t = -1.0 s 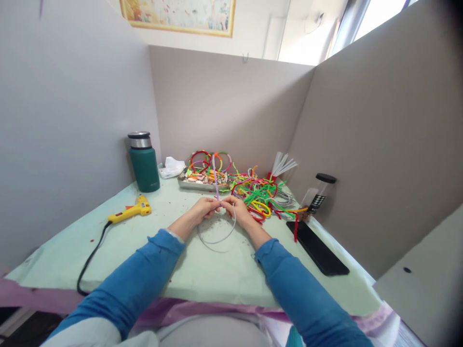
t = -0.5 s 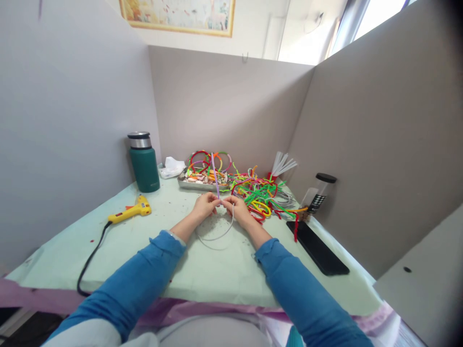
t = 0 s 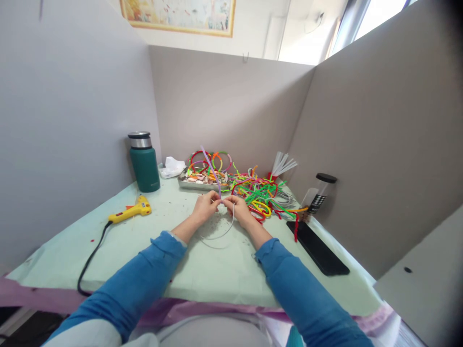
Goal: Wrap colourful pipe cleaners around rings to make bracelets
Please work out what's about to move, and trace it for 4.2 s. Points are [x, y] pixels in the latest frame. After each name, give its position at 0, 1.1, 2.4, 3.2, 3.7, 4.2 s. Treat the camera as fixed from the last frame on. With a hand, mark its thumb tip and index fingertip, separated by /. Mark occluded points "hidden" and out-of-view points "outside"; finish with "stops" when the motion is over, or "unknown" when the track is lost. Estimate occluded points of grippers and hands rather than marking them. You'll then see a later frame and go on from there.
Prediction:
purple pipe cleaner: [212, 171] [215, 185] [227, 188] [231, 189] [244, 183] [250, 190]

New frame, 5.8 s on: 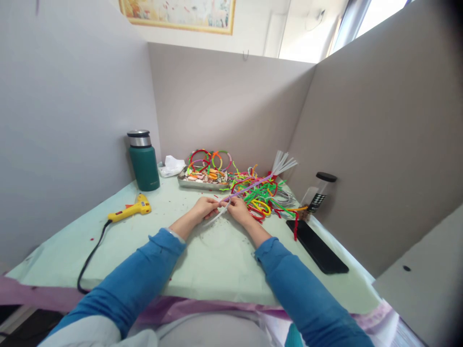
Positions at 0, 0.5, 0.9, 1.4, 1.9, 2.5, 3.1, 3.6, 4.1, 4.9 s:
thin white ring: [213, 212] [214, 213] [215, 217] [215, 218] [214, 217] [215, 217] [214, 218] [215, 219] [213, 223] [214, 223]
purple pipe cleaner: [248, 188] [247, 205] [226, 174] [234, 175] [228, 174] [219, 178] [231, 175] [230, 177] [230, 180] [231, 187]

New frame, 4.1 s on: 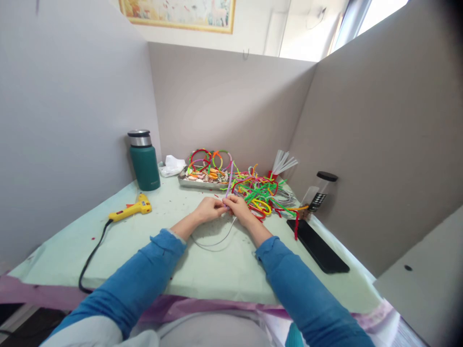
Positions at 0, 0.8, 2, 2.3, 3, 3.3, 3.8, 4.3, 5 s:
thin white ring: [214, 223] [215, 223] [213, 216] [211, 211] [220, 220] [219, 218] [217, 218] [218, 218] [214, 214]
purple pipe cleaner: [231, 179] [232, 187] [246, 192] stops
left hand: [227, 209]/[222, 215] [228, 205]/[227, 204] [223, 196]/[220, 201] [224, 197]/[219, 203] [225, 199]/[223, 200] [225, 198]/[221, 201] [224, 197]/[219, 203] [224, 198]/[219, 203] [222, 200]/[219, 206]

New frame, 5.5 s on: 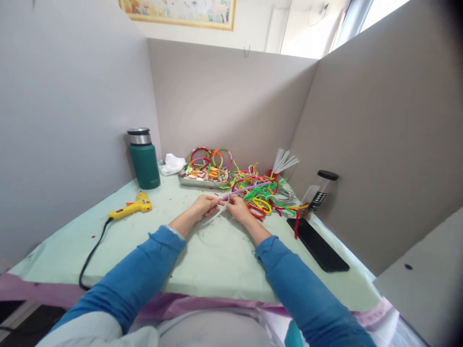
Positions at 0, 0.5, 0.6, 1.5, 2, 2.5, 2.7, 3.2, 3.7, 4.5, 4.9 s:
purple pipe cleaner: [245, 190] [242, 182] [240, 189] [226, 174] [209, 177] [205, 182] [205, 181] [211, 175] [219, 177] [221, 182] [225, 178]

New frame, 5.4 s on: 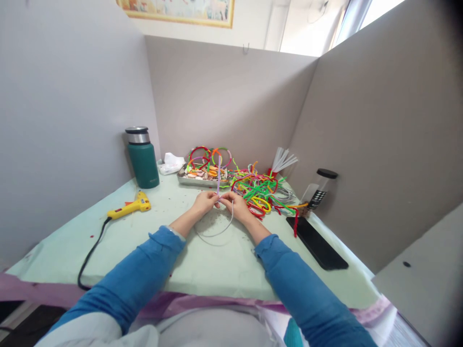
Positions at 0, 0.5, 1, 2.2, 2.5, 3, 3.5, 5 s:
purple pipe cleaner: [219, 176] [214, 187] [215, 183] [227, 174] [216, 185] [214, 178] [223, 184] [231, 187]

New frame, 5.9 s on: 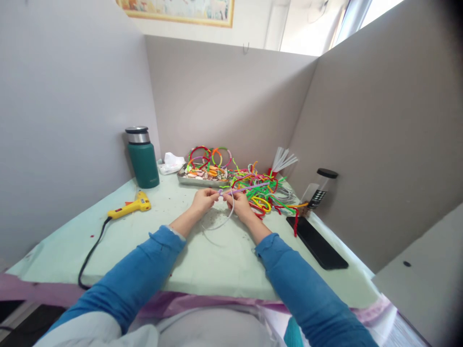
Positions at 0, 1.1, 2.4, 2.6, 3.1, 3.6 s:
purple pipe cleaner: [243, 190] [238, 182] [242, 206] [240, 209] [237, 213] [231, 213]
left hand: [223, 193]/[219, 197] [224, 200]/[220, 203] [226, 205]/[223, 209] [225, 207]/[225, 209] [224, 203]/[222, 208] [221, 201]/[220, 209]

